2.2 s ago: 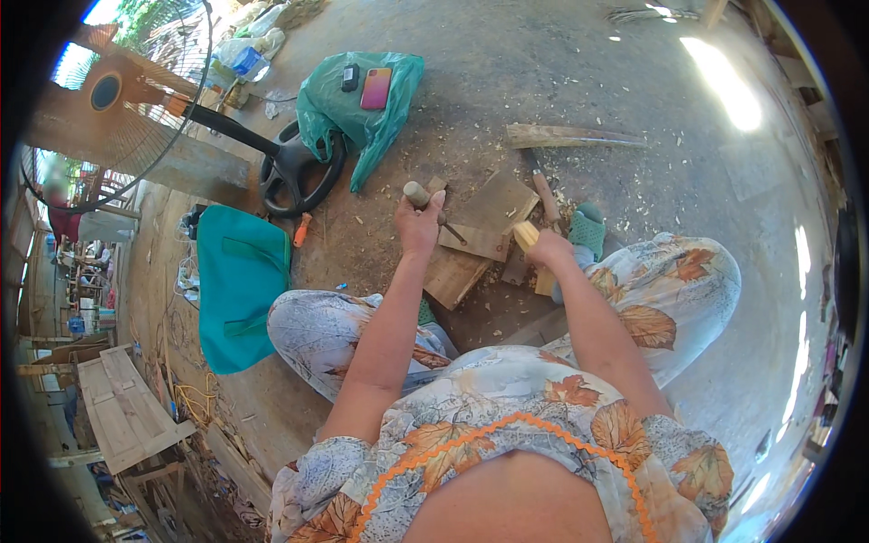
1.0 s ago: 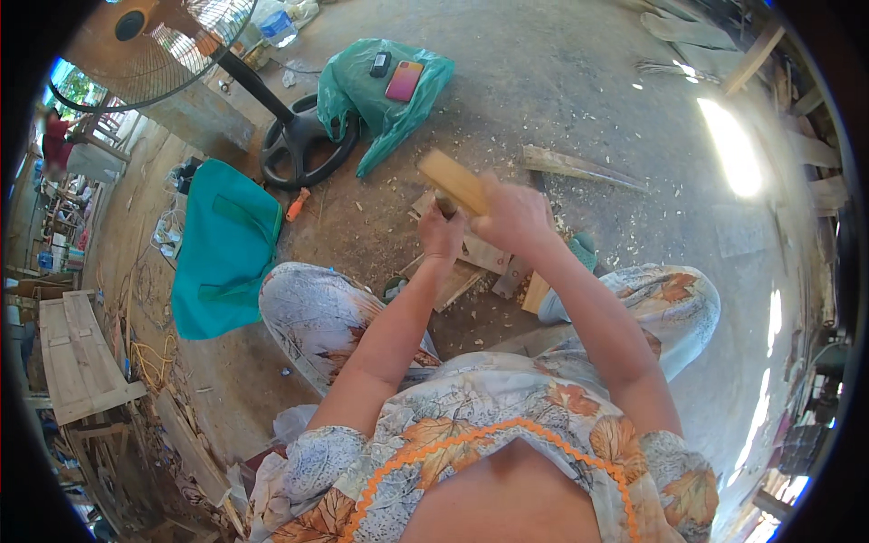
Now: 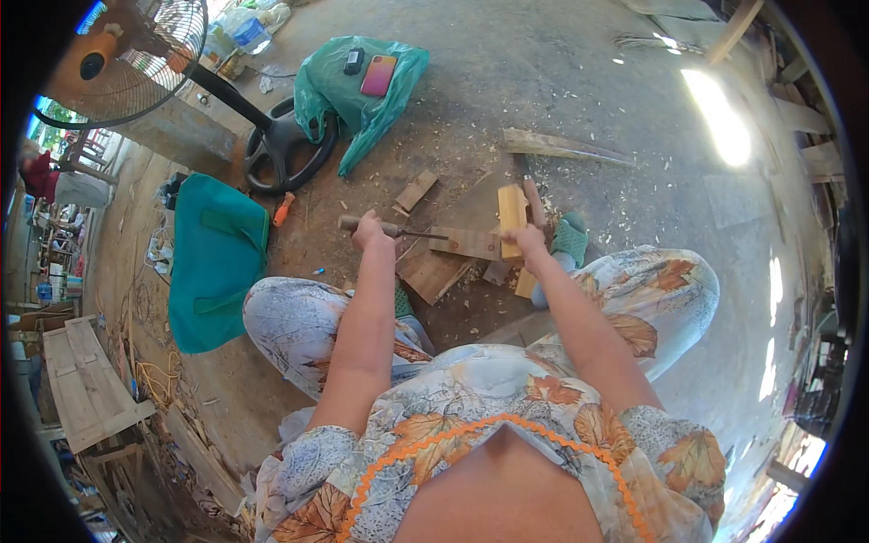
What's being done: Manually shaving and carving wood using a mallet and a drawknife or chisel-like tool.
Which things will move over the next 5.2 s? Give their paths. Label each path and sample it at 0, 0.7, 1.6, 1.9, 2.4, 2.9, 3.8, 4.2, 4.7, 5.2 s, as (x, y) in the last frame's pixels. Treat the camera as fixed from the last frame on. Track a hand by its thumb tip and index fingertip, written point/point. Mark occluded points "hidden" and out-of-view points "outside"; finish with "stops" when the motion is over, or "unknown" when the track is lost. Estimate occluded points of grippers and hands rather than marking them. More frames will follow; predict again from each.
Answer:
narrow chisel with round wooden handle: (384, 229) (425, 216) (417, 194) (418, 195) (421, 194) (420, 192) (427, 196) (426, 201) (393, 203) (427, 193)
yellow wooden block mallet: (512, 219) (489, 211) (484, 223) (485, 223) (461, 168) (400, 138) (413, 142) (427, 186) (487, 222) (505, 206)
left hand: (379, 211)/(376, 217) (426, 233)/(425, 221) (431, 177)/(423, 183) (432, 177)/(423, 184) (439, 188)/(431, 187) (433, 190)/(426, 181) (443, 194)/(432, 185) (438, 194)/(431, 185) (400, 186)/(392, 189) (418, 204)/(420, 195)
right hand: (502, 233)/(511, 228) (481, 228)/(494, 225) (494, 246)/(504, 230) (493, 246)/(504, 231) (466, 199)/(484, 181) (418, 197)/(438, 167) (432, 201)/(451, 170) (442, 208)/(462, 179) (486, 246)/(498, 236) (500, 232)/(521, 218)

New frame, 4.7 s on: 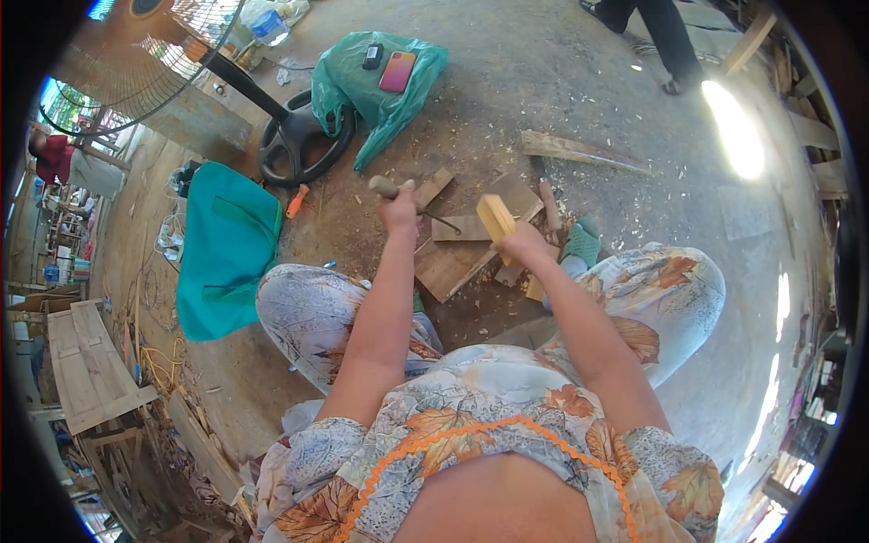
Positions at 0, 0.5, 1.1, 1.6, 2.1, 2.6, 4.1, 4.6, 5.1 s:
narrow chisel with round wooden handle: (405, 200) (439, 190) (395, 271) (422, 242) (456, 208) (421, 186) hidden hidden hidden
yellow wooden block mallet: (498, 221) (516, 207) (570, 217) stops
small flat wood piece with holes: (462, 228) (462, 228) (470, 223) (433, 216) (417, 230) stops
left hand: (412, 182)/(404, 185) (430, 201)/(432, 192) (451, 247)/(446, 217) (421, 244)/(408, 225) (467, 215)/(472, 202) (415, 199)/(424, 179) (309, 322)/(301, 305) (301, 289)/(280, 268) (308, 280)/(288, 264)
right hand: (497, 245)/(508, 236) (511, 232)/(532, 219) (549, 219)/(581, 212) (523, 226)/(534, 208) (487, 182)/(487, 203) (473, 172)/(472, 186) (553, 220)/(549, 184) (542, 215)/(548, 192) (539, 203)/(539, 204)

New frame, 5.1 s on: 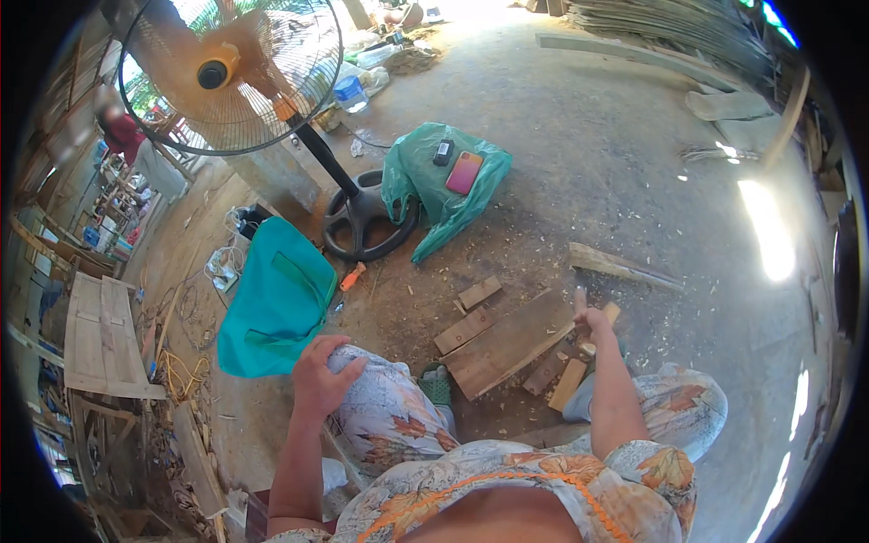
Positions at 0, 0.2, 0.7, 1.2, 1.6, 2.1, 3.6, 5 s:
wide flared chisel with brown handle: (581, 299) (566, 304) (533, 287) (502, 310) (518, 302) (593, 293) (558, 360) (548, 342)
left hand: (361, 363)/(345, 344) (364, 358)/(349, 339) (489, 266)/(491, 268) (493, 273)/(499, 276) (485, 271)/(488, 284) (480, 387)/(460, 342) (465, 342)/(445, 351) (478, 343)/(463, 342)
right hand: (576, 318)/(576, 318) (561, 312)/(560, 317) (532, 352)/(538, 332) (504, 361)/(510, 333) (512, 343)/(515, 319) (560, 330)/(576, 299) (558, 394)/(565, 371) (527, 350)/(528, 352)

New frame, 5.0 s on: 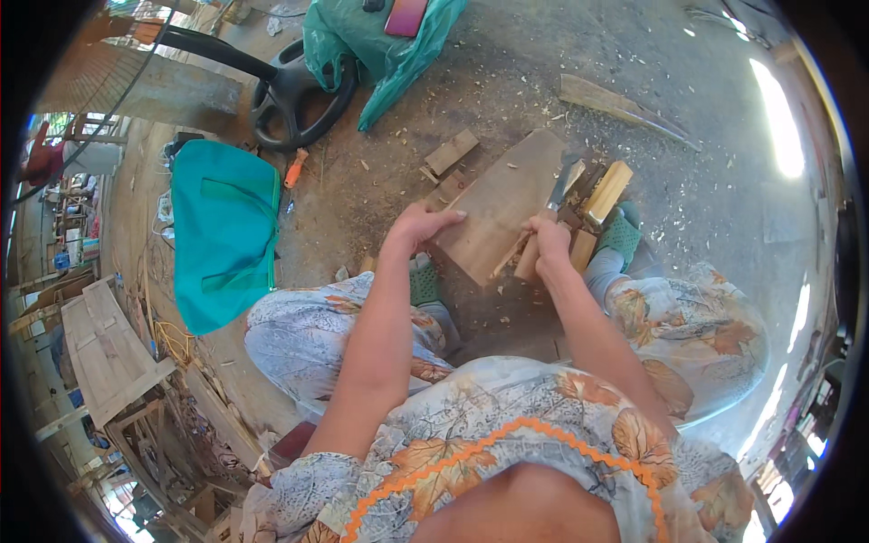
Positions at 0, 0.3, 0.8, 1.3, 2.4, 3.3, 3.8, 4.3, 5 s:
wide flared chisel with brown handle: (550, 214) (550, 196) (517, 167) (567, 285) (522, 168) (524, 157) (533, 178) (537, 180) (530, 154)
large thick wooden plank: (498, 206) (498, 201) (443, 207) (461, 214) (456, 210) (456, 210) (454, 209) (451, 210) (459, 206)
left hand: (460, 221)/(442, 219) (471, 218)/(449, 215) (426, 224)/(428, 223) (458, 248)/(463, 250) (461, 250)/(454, 260) (461, 251)/(453, 262) (473, 244)/(463, 256) stops
right hand: (524, 224)/(526, 226) (529, 205)/(531, 208) (514, 206)/(519, 188) (587, 333)/(582, 281) (527, 189)/(530, 181) (531, 168)/(528, 157) (547, 200)/(544, 171) (560, 210)/(550, 169) (562, 184)/(543, 147)

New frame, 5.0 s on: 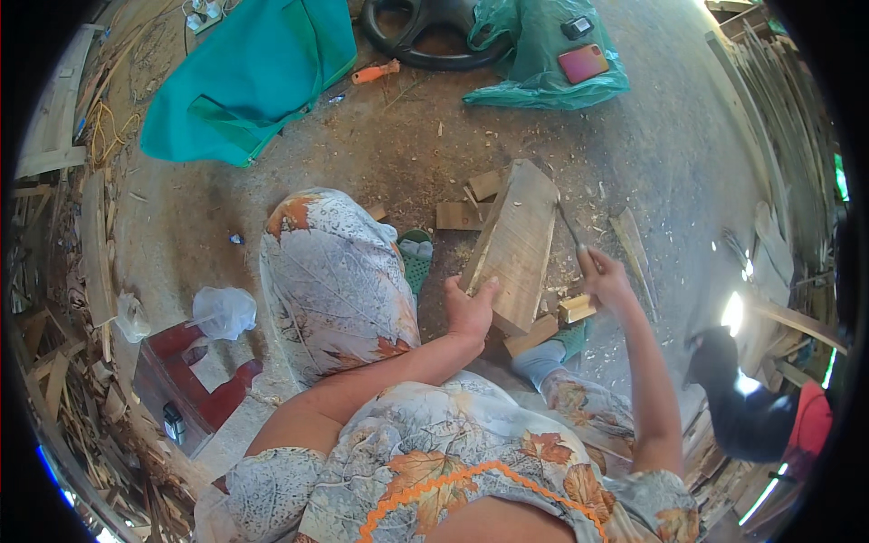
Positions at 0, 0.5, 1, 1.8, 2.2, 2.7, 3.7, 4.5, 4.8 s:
wide flared chisel with brown handle: (581, 248) (581, 250) (577, 252) (574, 311) (574, 293) (578, 271) (578, 268) (579, 248) (585, 230)
left hand: (493, 281)/(467, 280) (492, 279)/(467, 278) (490, 278)/(463, 274) (478, 272)/(453, 270) (478, 271)/(453, 269) (477, 272)/(452, 270) (479, 274)/(453, 272) stops
right hand: (588, 288)/(590, 251) (588, 286)/(590, 252) (582, 289)/(584, 257) (579, 345)/(582, 312) (581, 323)/(581, 303) (582, 287)/(580, 284) (587, 294)/(582, 277) (585, 282)/(594, 279) (586, 259)/(587, 250)

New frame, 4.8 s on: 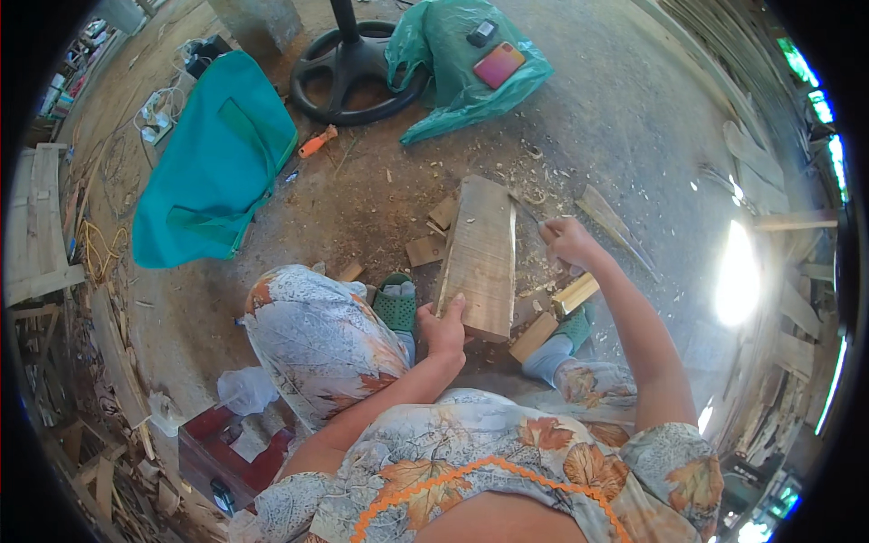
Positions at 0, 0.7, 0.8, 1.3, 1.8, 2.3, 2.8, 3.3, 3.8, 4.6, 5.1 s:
wide flared chisel with brown handle: (542, 225) (545, 263) (541, 258) (545, 248) (543, 244) (539, 227) (542, 230) (540, 236) (535, 231) (559, 268) (570, 349)
left hand: (460, 298)/(439, 304) (457, 296)/(436, 302) (455, 294)/(435, 300) (452, 296)/(432, 302) (446, 293)/(429, 299) (448, 294)/(429, 299) (448, 294)/(430, 298) (449, 293)/(433, 298) (451, 293)/(433, 298) (453, 278)/(444, 279) (455, 263)/(444, 262)
right hand: (551, 251)/(550, 243) (554, 290)/(547, 266) (548, 273)/(549, 264) (560, 279)/(554, 253) (545, 264)/(542, 258) (538, 244)/(542, 249) (544, 247)/(548, 253) (547, 267)/(554, 263) (545, 257)/(545, 252) (559, 302)/(562, 272) (557, 396)/(576, 353)

